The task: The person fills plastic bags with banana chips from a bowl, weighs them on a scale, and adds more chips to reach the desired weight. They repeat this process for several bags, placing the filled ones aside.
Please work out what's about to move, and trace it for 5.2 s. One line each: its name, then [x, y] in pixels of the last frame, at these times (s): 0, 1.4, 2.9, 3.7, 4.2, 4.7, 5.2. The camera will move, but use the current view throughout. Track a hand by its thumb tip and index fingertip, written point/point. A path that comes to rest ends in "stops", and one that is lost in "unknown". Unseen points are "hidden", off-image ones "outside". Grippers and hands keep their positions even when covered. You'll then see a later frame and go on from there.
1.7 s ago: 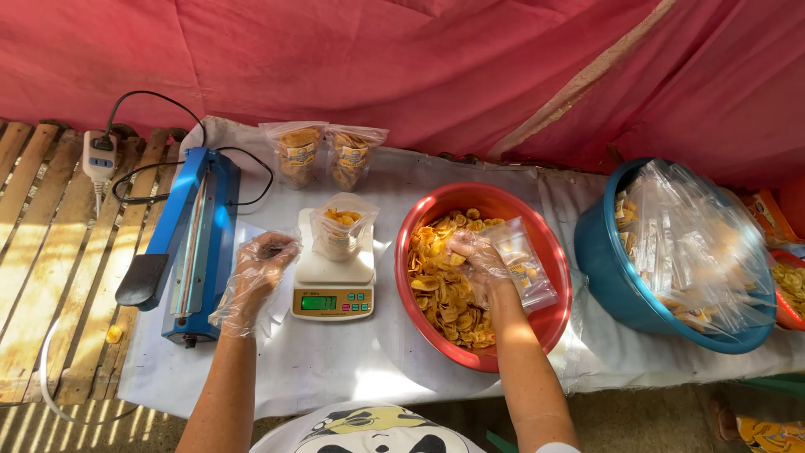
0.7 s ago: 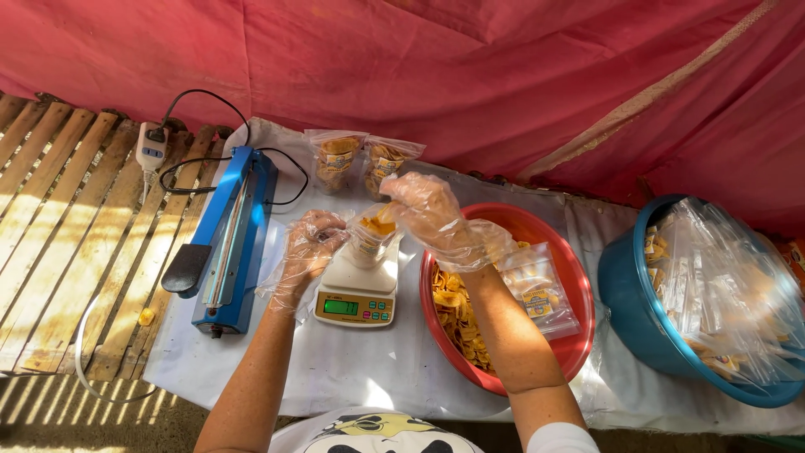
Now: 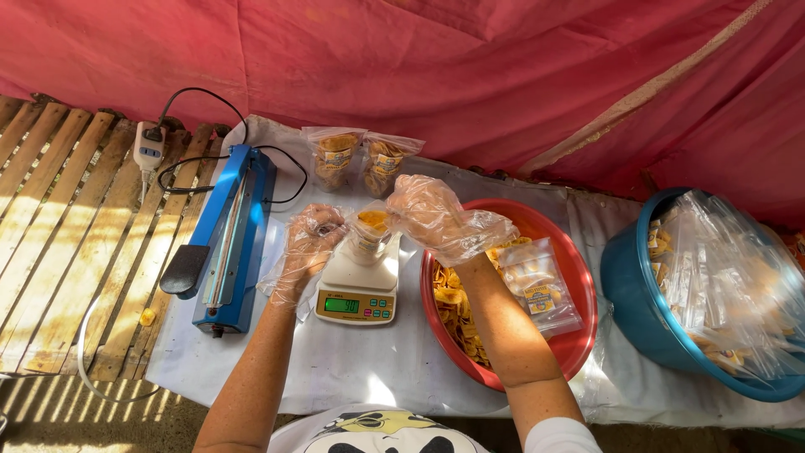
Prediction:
left hand: [347, 231]/[343, 225] [323, 242]/[312, 238] [328, 251]/[323, 242] [335, 244]/[331, 223] [302, 230]/[301, 233] [299, 235]/[298, 238] [307, 241]/[306, 241]
right hand: [395, 220]/[398, 215] [431, 243]/[432, 240] [477, 243]/[479, 242] [440, 197]/[438, 193] [464, 259]/[476, 235] [479, 246]/[480, 251] [477, 257]/[482, 258]

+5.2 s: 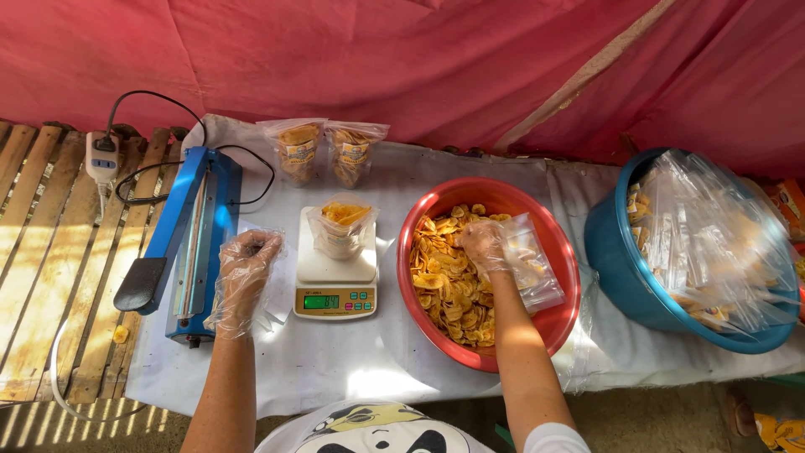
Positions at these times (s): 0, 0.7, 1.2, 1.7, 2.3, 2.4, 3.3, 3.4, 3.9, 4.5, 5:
pinch of banana chips: [463, 239] [364, 206] hidden hidden hidden hidden hidden hidden hidden hidden hidden
left hand: [279, 241]/[279, 242] [308, 242]/[304, 232] [315, 229]/[308, 224] [320, 229]/[314, 221] [285, 232]/[277, 219] [270, 236]/[263, 225] [287, 241]/[284, 235] [283, 241]/[280, 236] [275, 231]/[273, 236] [258, 226]/[264, 239] [259, 227]/[264, 241]
right hand: [459, 239]/[464, 239] [378, 200]/[381, 199] [334, 221]/[341, 214] [353, 206]/[355, 202] [442, 235]/[453, 234] [441, 239]/[454, 239] [362, 218]/[367, 207] [367, 221]/[373, 211] [455, 237]/[456, 239] [448, 252]/[457, 257] [459, 245]/[473, 230]

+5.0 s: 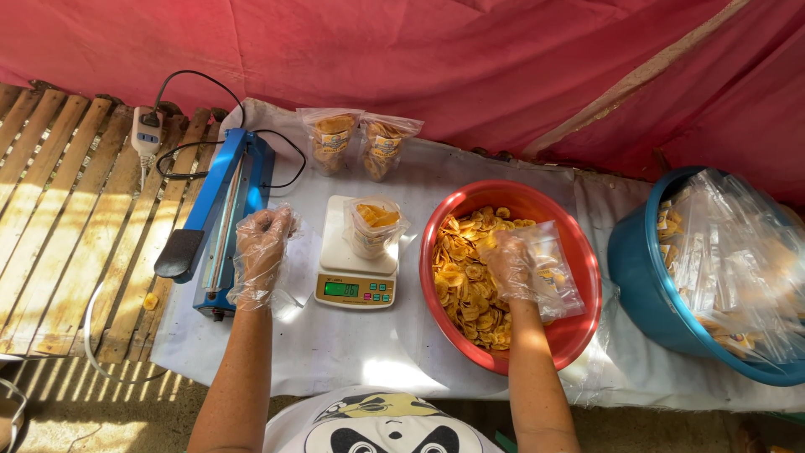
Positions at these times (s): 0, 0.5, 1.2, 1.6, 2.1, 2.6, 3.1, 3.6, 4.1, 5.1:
right hand: [481, 247]/[496, 234] [457, 282]/[458, 277] [467, 241]/[473, 247] [399, 204]/[403, 202] [390, 207]/[396, 215] [502, 232]/[503, 230] [498, 275]/[494, 272] [464, 242]/[467, 250] [384, 219]/[389, 213] [480, 305]/[485, 296]

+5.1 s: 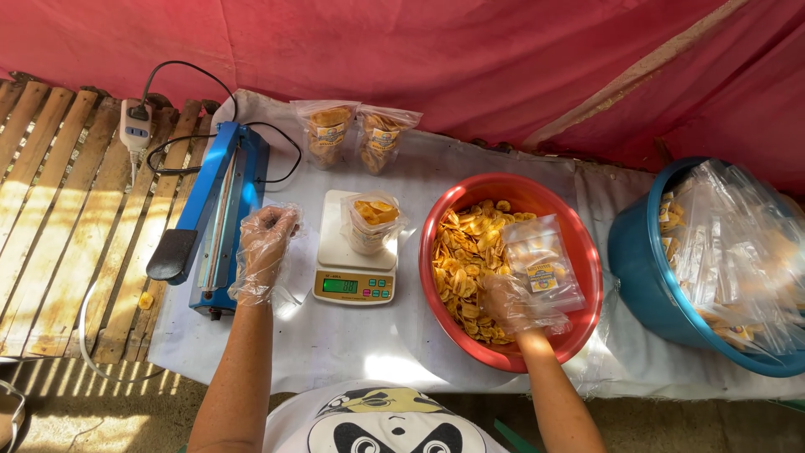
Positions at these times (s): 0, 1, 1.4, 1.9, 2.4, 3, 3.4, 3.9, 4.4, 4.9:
right hand: [482, 296]/[488, 287] [474, 281]/[476, 271] [473, 282]/[475, 284] [472, 297]/[474, 284] [428, 216]/[435, 214] [433, 195]/[435, 184] [491, 264]/[493, 256] [496, 287]/[495, 290] [500, 291]/[501, 299] [503, 284]/[508, 295]

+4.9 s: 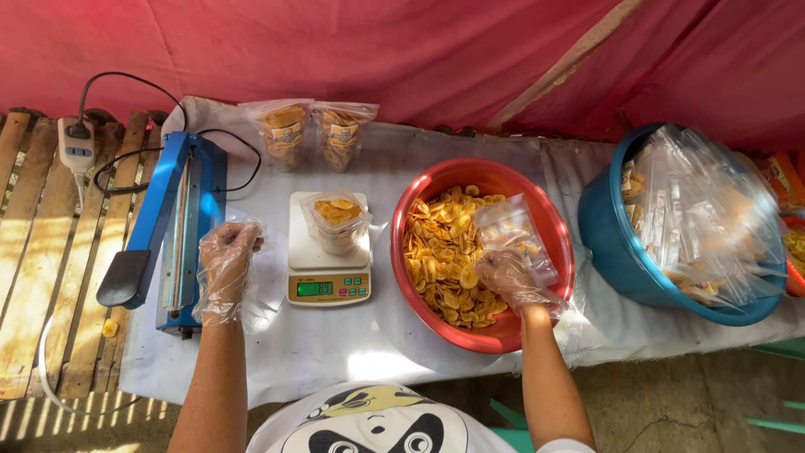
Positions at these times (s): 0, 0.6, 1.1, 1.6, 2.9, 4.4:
clear plastic bag of banana chips: [336, 221] [336, 221] [336, 221] [336, 221] [336, 221] [377, 313]
left hand: [254, 227]/[256, 233] [253, 232]/[254, 235] [248, 234]/[249, 236] [256, 232]/[258, 234] [258, 215]/[257, 213] [341, 321]/[342, 311]
right hand: [476, 268]/[482, 278] [457, 261]/[457, 263] [456, 242]/[454, 241] [428, 220]/[428, 221] [414, 225]/[412, 217] [404, 321]/[402, 306]

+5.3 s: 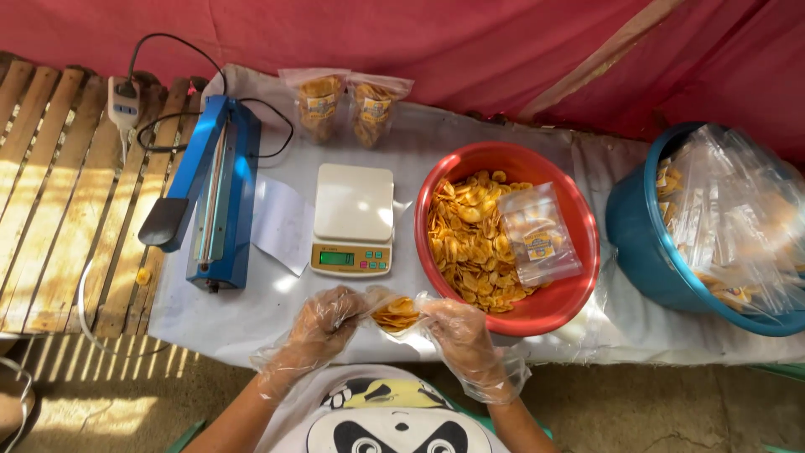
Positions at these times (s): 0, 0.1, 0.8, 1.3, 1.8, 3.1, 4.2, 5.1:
clear plastic bag of banana chips: [395, 313] [399, 312] [385, 314] [386, 298] [384, 296] [390, 294] [382, 293] [372, 303]
left hand: [359, 318]/[364, 303] [361, 315]/[365, 304] [357, 316]/[354, 312] [391, 323]/[394, 286] [391, 306]/[394, 285] [394, 314]/[394, 284] [393, 294]/[393, 279] [371, 277]/[372, 272]
right hand: [424, 321]/[422, 307] [428, 320]/[427, 305] [409, 318]/[410, 303] [415, 306]/[416, 292] [400, 302]/[402, 295] [404, 304]/[408, 297] [400, 289]/[401, 279] [399, 281]/[396, 272]

